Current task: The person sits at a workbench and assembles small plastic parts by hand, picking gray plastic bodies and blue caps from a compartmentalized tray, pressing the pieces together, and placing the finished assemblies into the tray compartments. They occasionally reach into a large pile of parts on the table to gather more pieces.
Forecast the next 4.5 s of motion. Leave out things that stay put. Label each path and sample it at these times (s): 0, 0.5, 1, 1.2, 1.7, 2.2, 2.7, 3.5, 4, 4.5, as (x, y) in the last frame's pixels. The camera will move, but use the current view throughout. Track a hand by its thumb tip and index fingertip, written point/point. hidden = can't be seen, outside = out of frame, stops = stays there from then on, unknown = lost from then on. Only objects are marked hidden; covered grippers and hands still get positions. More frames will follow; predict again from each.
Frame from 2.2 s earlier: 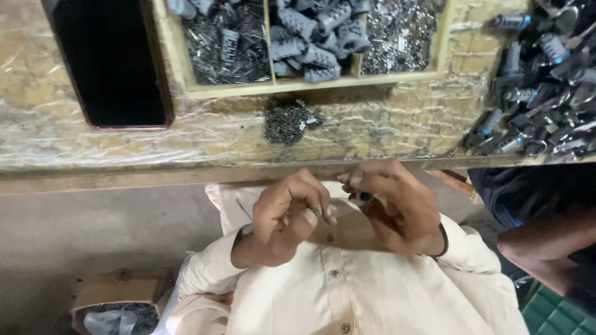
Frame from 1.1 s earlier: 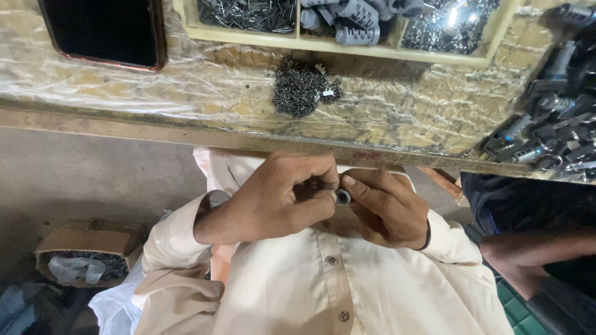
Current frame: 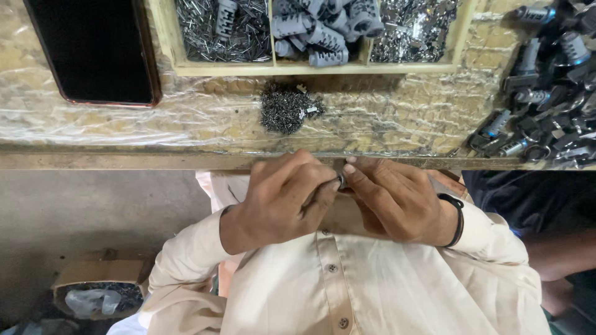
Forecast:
gray plastic lock barrel: (342, 181) (349, 183) (338, 198) (340, 198) (337, 202) (326, 184) (317, 168) (308, 152) (319, 172) (312, 178)
left hand: (332, 181)/(325, 178) (313, 172)/(321, 172) (317, 194)/(316, 193) (321, 197)/(321, 198) (322, 204)/(318, 198) (374, 220)/(361, 171) (315, 164)/(312, 160) (307, 157)/(304, 156) (316, 180)/(308, 178) (315, 184)/(312, 177)
right hand: (359, 185)/(355, 166) (355, 190)/(361, 171) (345, 197)/(345, 179) (344, 197)/(347, 180) (343, 204)/(339, 183) (352, 189)/(375, 162) outside outside (412, 126)/(421, 117) (412, 135)/(422, 119)

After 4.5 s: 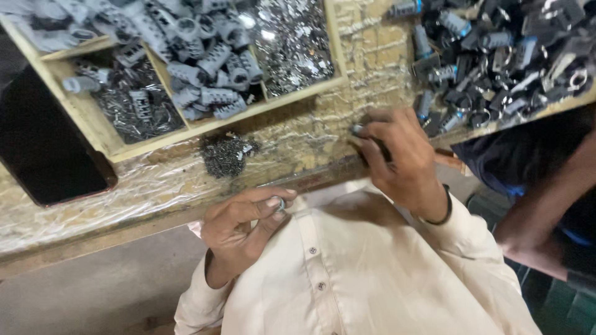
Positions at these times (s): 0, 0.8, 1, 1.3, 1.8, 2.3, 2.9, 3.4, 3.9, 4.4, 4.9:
gray plastic lock barrel: (278, 204) (289, 195) (288, 197) (287, 200) (285, 205) (281, 203) (284, 173) hidden hidden hidden hidden
blue metal cap: (358, 129) (308, 196) (287, 193) (290, 198) (294, 205) (290, 203) (293, 171) (283, 177) hidden hidden hidden
black keys on ring with lock barrel: (407, 9) (407, 9) (407, 9) (407, 9) (407, 9) (407, 9) (348, 118) (317, 175) hidden hidden hidden
left hand: (284, 208)/(277, 203) (284, 199)/(277, 197) (278, 200)/(258, 189) (298, 225)/(274, 204) (302, 212)/(297, 192) (292, 207)/(289, 192) (296, 178)/(292, 161) (286, 182)/(276, 167) (308, 196)/(264, 147) (290, 190)/(275, 167) (286, 185)/(271, 166)
right hand: (359, 136)/(360, 120) (314, 204)/(316, 182) (298, 198)/(298, 180) (323, 230)/(322, 224) (425, 31)/outside (409, 74)/(421, 37) (398, 111)/(386, 86) (329, 178)/(333, 163) (353, 83)/(336, 43) (353, 62)/(328, 49) (319, 62)/(315, 46)

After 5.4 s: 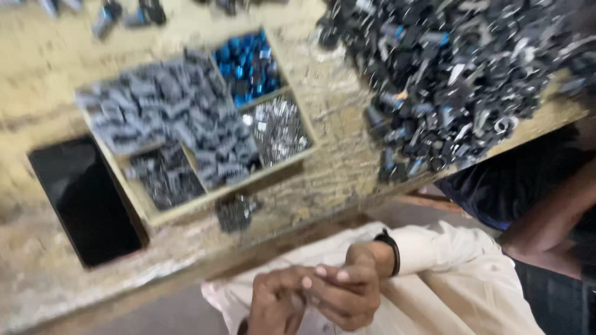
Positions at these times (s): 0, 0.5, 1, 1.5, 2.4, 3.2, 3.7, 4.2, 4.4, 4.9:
left hand: (306, 299)/(317, 281) (294, 292)/(292, 286) (282, 309)/(286, 302) (277, 283)/(283, 278) (306, 210)/(308, 207) (290, 245)/(291, 241) (294, 247)/(298, 241) (296, 246)/(297, 238) (299, 251)/(295, 244) (279, 235)/(275, 232)
right hand: (324, 287)/(330, 288) (325, 266)/(315, 253) (324, 235)/(308, 205) (310, 215)/(298, 203) (326, 177)/(316, 168) (306, 233)/(301, 230) (307, 236)/(302, 233) (310, 231)/(307, 228) (308, 237)/(298, 233) (238, 181)/(214, 179)

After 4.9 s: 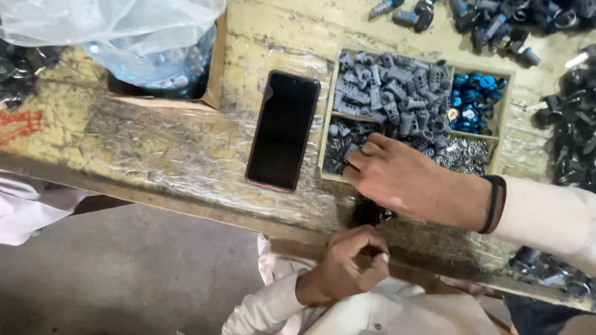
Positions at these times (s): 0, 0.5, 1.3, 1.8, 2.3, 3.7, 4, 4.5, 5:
gray plastic lock barrel: hidden hidden hidden hidden hidden hidden (359, 162) (406, 293) (403, 314)
left hand: (382, 256)/(380, 251) (380, 253)/(381, 249) (394, 267)/(395, 263) (400, 274)/(401, 270) (398, 283)/(399, 281) (391, 266)/(393, 257) (385, 265)/(387, 260) (385, 290)/(390, 287) (394, 302)/(389, 295)
right hand: (379, 189)/(362, 175) (375, 180)/(368, 168) (417, 272)/(416, 266) (423, 275)/(423, 269) (417, 287)/(419, 281) (365, 149)/(365, 137) (358, 178)/(361, 162) (422, 306)/(416, 281) (416, 323)/(412, 295)

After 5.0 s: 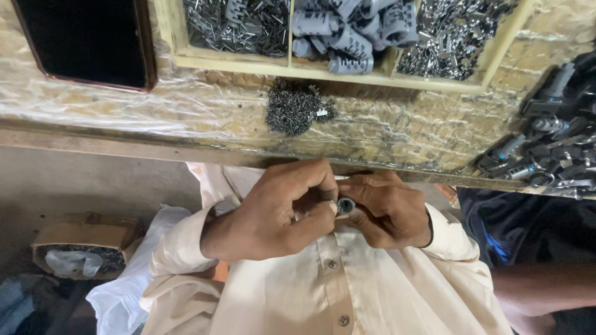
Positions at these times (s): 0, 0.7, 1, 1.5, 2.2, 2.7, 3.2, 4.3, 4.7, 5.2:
gray plastic lock barrel: (345, 206) (341, 216) (338, 221) (337, 186) (329, 175) hidden hidden (331, 166) (326, 157) hidden
blue metal cap: hidden hidden hidden outside (357, 185) (342, 206) (326, 228) (342, 167) (335, 156) (325, 158)
black keys on ring with lock barrel: hidden hidden hidden hidden hidden hidden hidden (506, 112) (404, 168) (370, 150)
left hand: (327, 211)/(322, 204) (358, 217)/(361, 189) (326, 208)/(328, 198) (329, 193)/(325, 195) (317, 182)/(315, 184) (318, 196)/(324, 166) (335, 226)/(341, 209) (343, 178)/(347, 157) (339, 162)/(336, 148) (323, 160)/(325, 149)
right hand: (358, 210)/(355, 189) (357, 194)/(370, 183) (447, 99)/(441, 61) outside (370, 191)/(375, 167) (336, 206)/(331, 196) (428, 216)/(443, 201) (476, 147)/(495, 122) (371, 163)/(400, 158) (352, 164)/(385, 166)

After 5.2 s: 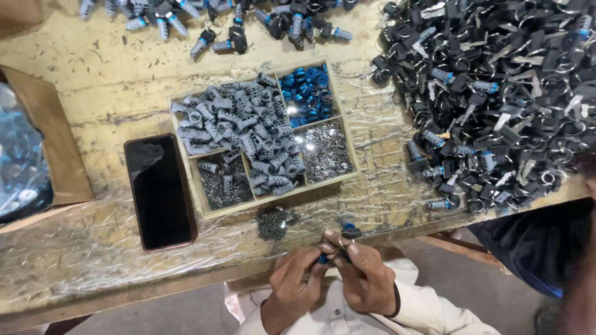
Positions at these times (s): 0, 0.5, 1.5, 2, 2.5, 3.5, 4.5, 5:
black keys on ring with lock barrel: (346, 238) (412, 81) hidden hidden hidden hidden hidden hidden
left hand: (323, 262)/(317, 251) (322, 277)/(279, 240) (327, 259)/(316, 246) (328, 278)/(322, 265) (344, 334)/(348, 315) (315, 316)/(322, 312) (320, 271)/(324, 269) (306, 280)/(311, 274)
right hand: (344, 255)/(355, 243) (426, 105)/(431, 99) (352, 163)/(351, 155) (375, 170)/(372, 168) (345, 324)/(342, 320) (367, 233)/(364, 224) (337, 254)/(331, 252) (343, 257)/(337, 254)

